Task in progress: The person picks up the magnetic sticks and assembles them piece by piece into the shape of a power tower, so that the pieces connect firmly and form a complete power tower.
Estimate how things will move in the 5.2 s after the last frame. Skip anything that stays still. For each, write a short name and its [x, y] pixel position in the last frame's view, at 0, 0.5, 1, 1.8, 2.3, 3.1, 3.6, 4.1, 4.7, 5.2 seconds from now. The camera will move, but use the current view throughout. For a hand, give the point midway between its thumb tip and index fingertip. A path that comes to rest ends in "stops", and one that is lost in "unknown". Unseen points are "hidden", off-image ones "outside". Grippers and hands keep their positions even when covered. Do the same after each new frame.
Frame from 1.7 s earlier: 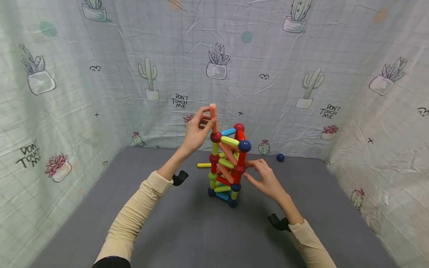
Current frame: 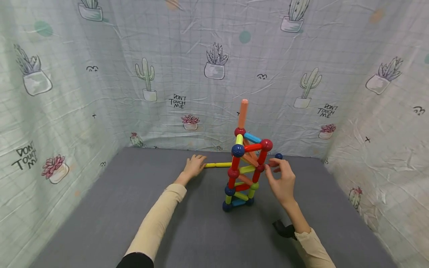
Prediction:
multicolored magnetic tower: [245, 171] [245, 171] [245, 171] [245, 171] [246, 171] [234, 168] stops
long yellow magnetic stick: [208, 165] [200, 168] [195, 163] [239, 131] [225, 114] stops
long yellow magnetic stick: [224, 165] [216, 166] [200, 176] [198, 180] [198, 180] [198, 180] [198, 177] [231, 130] [250, 129] [250, 129]
left hand: [206, 161] [197, 168] [195, 164] [240, 127] [238, 153] [218, 157] [195, 175] [232, 133] [229, 123] [228, 116]
right hand: [266, 165] [270, 161] [272, 158] [265, 162] [261, 167] [247, 174] [259, 168] [280, 159] [282, 157] [275, 159]

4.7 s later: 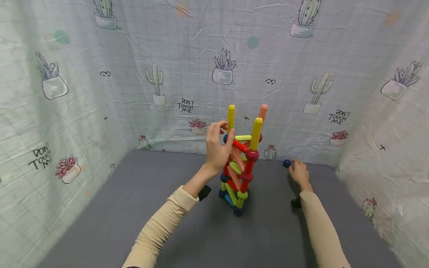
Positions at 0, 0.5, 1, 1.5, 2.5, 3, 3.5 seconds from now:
long salmon-orange magnetic stick: [262, 116] [262, 116] [262, 116] [262, 116] [253, 121] [252, 120] hidden
long yellow magnetic stick: [231, 119] [232, 120] [234, 120] [236, 120] [240, 121] stops
dark blue magnetic ball: [287, 163] [282, 166] [282, 133] [255, 103] [251, 104] stops
left hand: [235, 128] [234, 121] [235, 119] [238, 119] [241, 113] [245, 110] [246, 109]
right hand: [291, 163] [282, 165] [279, 133] [254, 102] [253, 114] [258, 127] [251, 125]

